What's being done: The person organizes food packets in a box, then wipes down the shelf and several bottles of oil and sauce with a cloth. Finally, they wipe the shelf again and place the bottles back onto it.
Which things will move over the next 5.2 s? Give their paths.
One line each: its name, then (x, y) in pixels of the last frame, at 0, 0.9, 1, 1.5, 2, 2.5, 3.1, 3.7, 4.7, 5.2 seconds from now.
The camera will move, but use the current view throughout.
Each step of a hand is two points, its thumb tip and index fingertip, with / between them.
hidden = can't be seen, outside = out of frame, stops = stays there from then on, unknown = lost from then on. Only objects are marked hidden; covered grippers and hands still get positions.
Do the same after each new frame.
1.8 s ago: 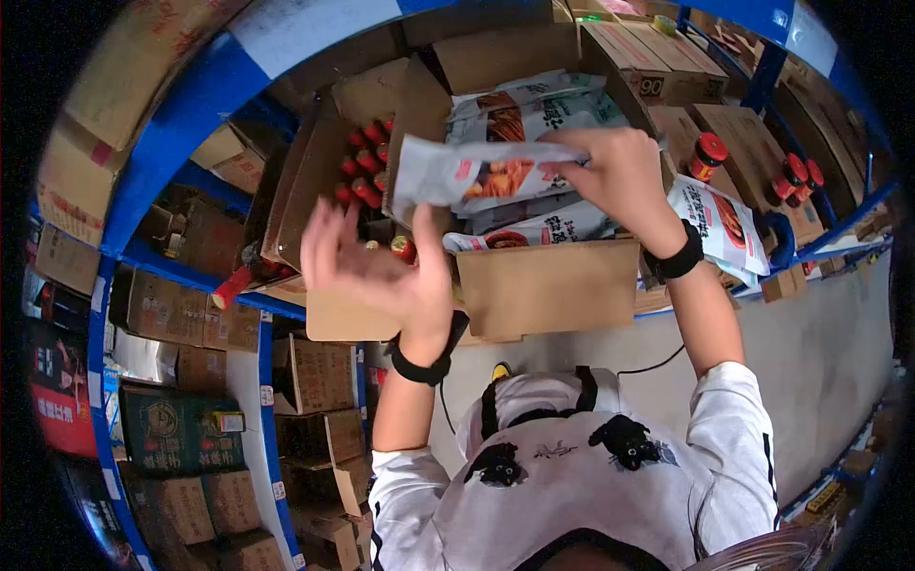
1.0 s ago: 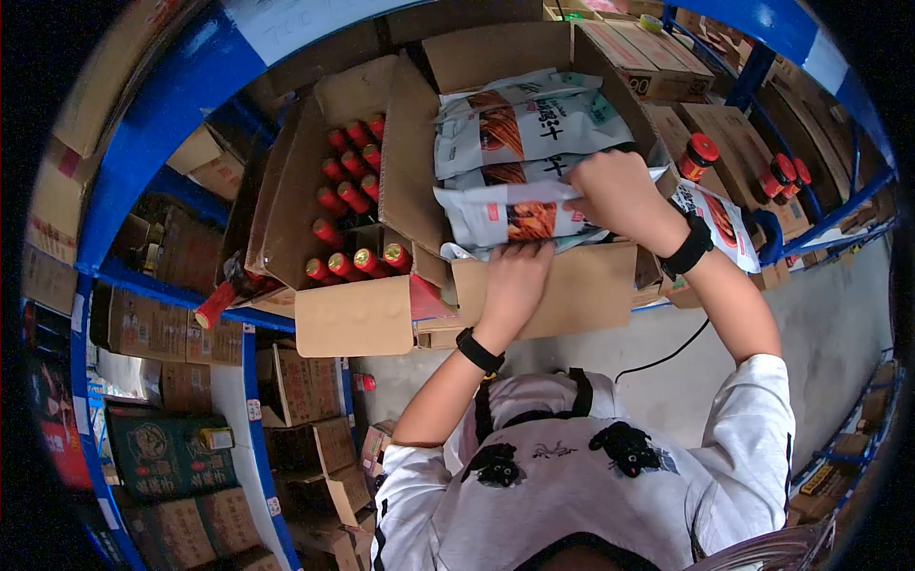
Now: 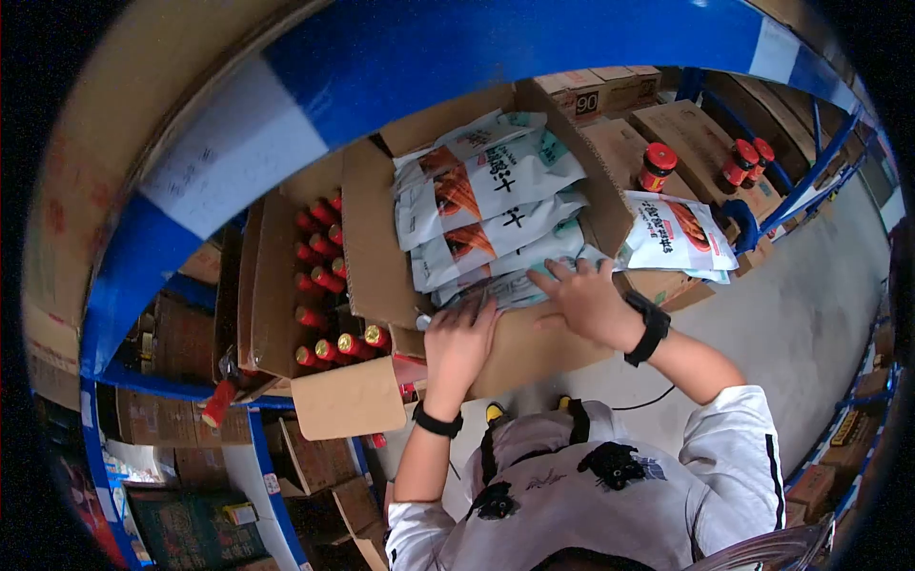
white sauce packet: (675, 233) (673, 230) (671, 231) (667, 230) (694, 256) (654, 249) (506, 255) (492, 192) (522, 265) (514, 272)
left hand: (497, 314)/(492, 300) (557, 290)/(548, 264) (550, 292)/(543, 267) (545, 296)/(540, 274) (654, 330)/(649, 290) (653, 332)/(647, 294) (455, 320)/(435, 293) (435, 233)/(416, 190) (522, 265)/(550, 239) (537, 261)/(540, 246)
right hand: (540, 321)/(544, 277) (699, 259)/(685, 259) (690, 249)/(674, 253) (687, 242)/(683, 239) (726, 300)/(721, 281) (638, 360)/(640, 330) (638, 316)/(628, 300) (550, 253)/(509, 227) (563, 291)/(563, 268) (574, 267)/(563, 247)

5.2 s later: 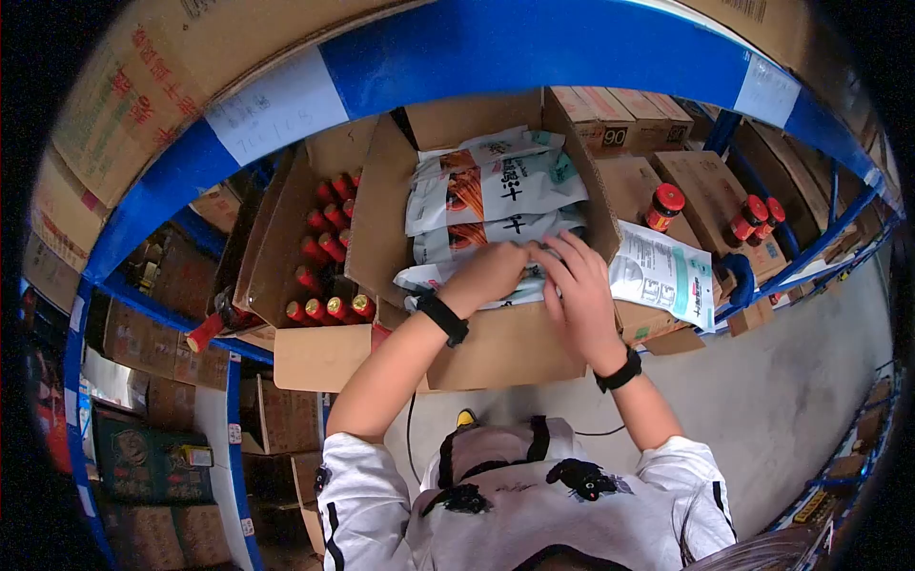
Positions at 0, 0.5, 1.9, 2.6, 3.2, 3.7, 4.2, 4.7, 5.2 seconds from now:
white sauce packet: (508, 280) (504, 275) (491, 267) (491, 267) (491, 267) hidden hidden hidden hidden
white sauce packet: (661, 274) (661, 274) (672, 269) (666, 291) (585, 316) (423, 273) (427, 206) (484, 224) (494, 203)
left hand: (526, 269)/(532, 256) (481, 274)/(496, 265) (496, 302)/(473, 256) (528, 297)/(507, 253) (553, 388)/(554, 343) (362, 326)/(350, 304) (366, 234)/(380, 220) (427, 266)/(415, 249) (421, 251)/(403, 230)
right hand: (555, 276)/(548, 255) (566, 285)/(550, 263) (648, 319)/(656, 292) (691, 305)/(687, 289) (663, 290)/(654, 267) (586, 250)/(596, 216) (525, 279)/(534, 245) (560, 243)/(556, 225) (582, 220)/(557, 204)

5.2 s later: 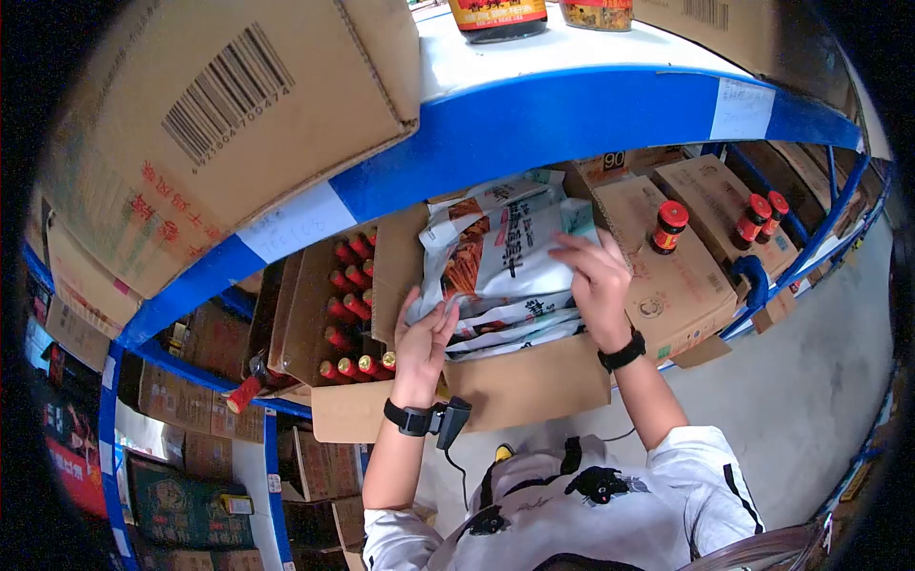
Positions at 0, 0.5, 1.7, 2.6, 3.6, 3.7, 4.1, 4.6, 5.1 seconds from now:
white sauce packet: (493, 200) (493, 200) (515, 191) (485, 196) (490, 197) (480, 199) (499, 191) (481, 205) (481, 205)
left hand: (440, 306)/(422, 288) (454, 303)/(454, 280) (498, 207)/(466, 188) (428, 196)/(427, 193) (434, 200)/(435, 200) (427, 210)/(432, 213) (463, 196)/(443, 191) (530, 218)/(517, 196) (586, 282)/(572, 219)
right hand: (585, 261)/(560, 250) (576, 257)/(559, 242) (531, 295)/(535, 253) unknown

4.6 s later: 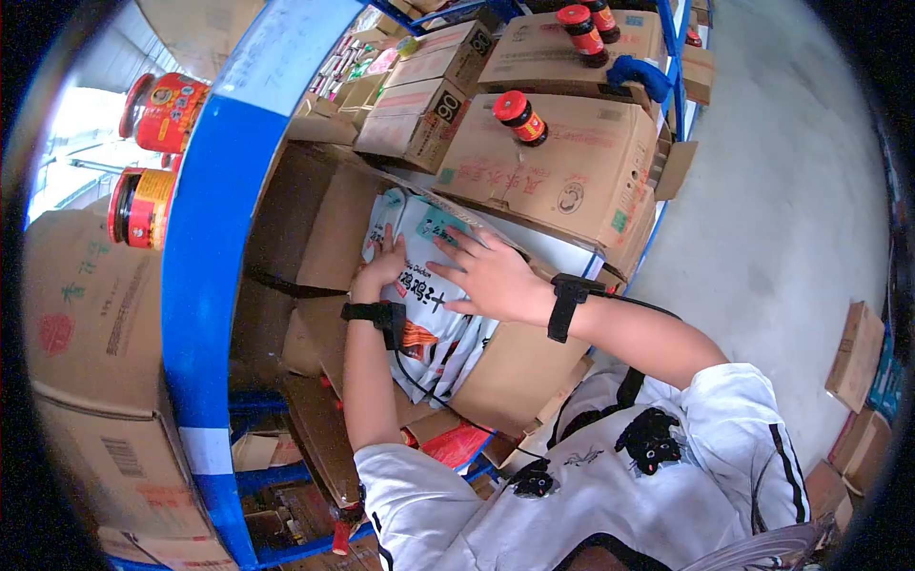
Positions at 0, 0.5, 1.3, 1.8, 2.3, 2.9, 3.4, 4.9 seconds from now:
blue cloth: (639, 76) (639, 76) (594, 126) (574, 249) (353, 239) (380, 341) (378, 347) (374, 334)
left hand: (408, 237)/(390, 226) (452, 267)/(399, 229) (607, 282)/(599, 285) (486, 370)/(479, 374) (456, 355)/(413, 367) (484, 377)/(434, 373) (472, 384)/(440, 382) (445, 349)/(407, 360)
right hand: (454, 304)/(439, 263) (598, 250)/(583, 234) (627, 138)/(606, 117) (577, 241)/(554, 209) (400, 272)/(363, 257) (423, 355)/(385, 359) (405, 370)/(379, 360) (391, 329)/(365, 330)

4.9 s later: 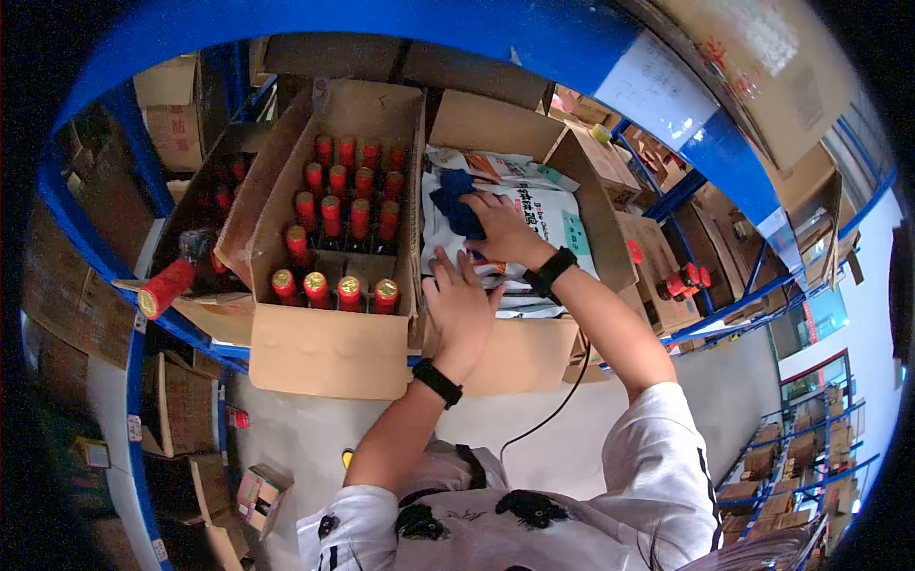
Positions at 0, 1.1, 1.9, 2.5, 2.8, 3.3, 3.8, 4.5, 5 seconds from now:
blue cloth: (457, 201) (503, 162) (331, 275) (359, 299) (354, 231) (326, 214) (350, 213) (150, 333) (148, 269)
left hand: (501, 287)/(460, 251) (499, 289)/(458, 255) (497, 407)/(486, 369) (353, 395)/(341, 371) (322, 349)/(305, 324) (363, 321)/(337, 274) (233, 338)/(228, 339) (179, 342)/(176, 325) (156, 348)/(139, 316)
right hand: (483, 223)/(472, 194) (510, 160)/(507, 142) (357, 266)/(339, 228) (408, 307)/(375, 294) (385, 222)/(372, 184) (335, 198)/(310, 192) (391, 217)/(371, 193) (191, 320)/(141, 299) (156, 234)/(138, 199)

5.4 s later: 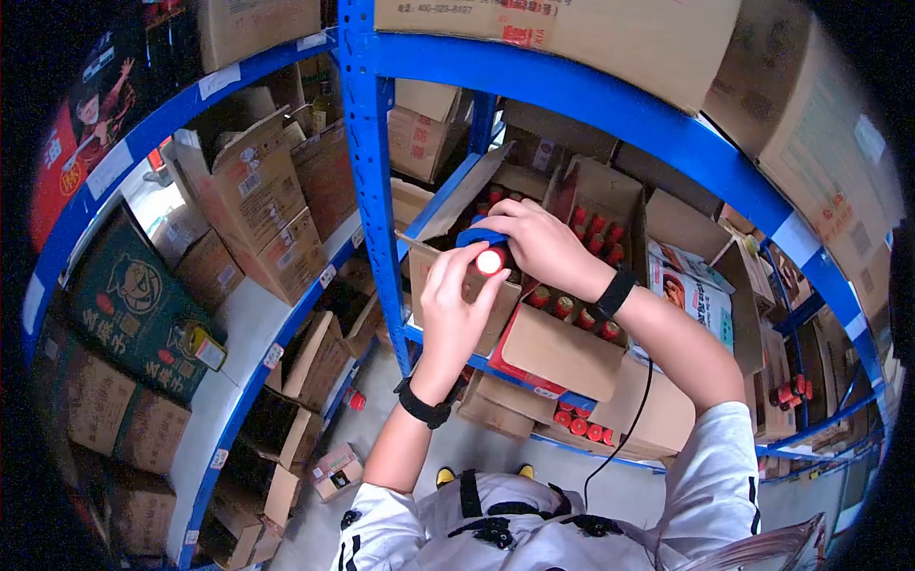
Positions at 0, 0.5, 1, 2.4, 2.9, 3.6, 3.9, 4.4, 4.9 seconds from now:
blue cloth: (482, 237) (545, 250) (592, 268) (643, 318) (580, 339) (638, 381) (641, 337) (637, 368) (570, 420)
red-capped sesame oil bottle: (490, 257) (495, 253) (478, 235) (457, 227) (556, 321) (596, 341) (596, 359) (562, 370) (506, 350)
left hand: (503, 274)/(486, 245) (505, 270)/(485, 247) (519, 225)/(491, 225) (342, 224)/(379, 221) (452, 305)/(485, 305) (513, 309)/(538, 314) (537, 303)/(550, 315) (566, 371)/(559, 344) (534, 392)/(512, 344)
right hand: (524, 235)/(492, 223) (580, 239)/(563, 234) (624, 265)/(608, 251) (665, 330)/(657, 309) (610, 373)/(598, 348) (705, 341)/(652, 328) (672, 385)/(646, 355) (614, 437)/(621, 386) (575, 474)/(563, 448)

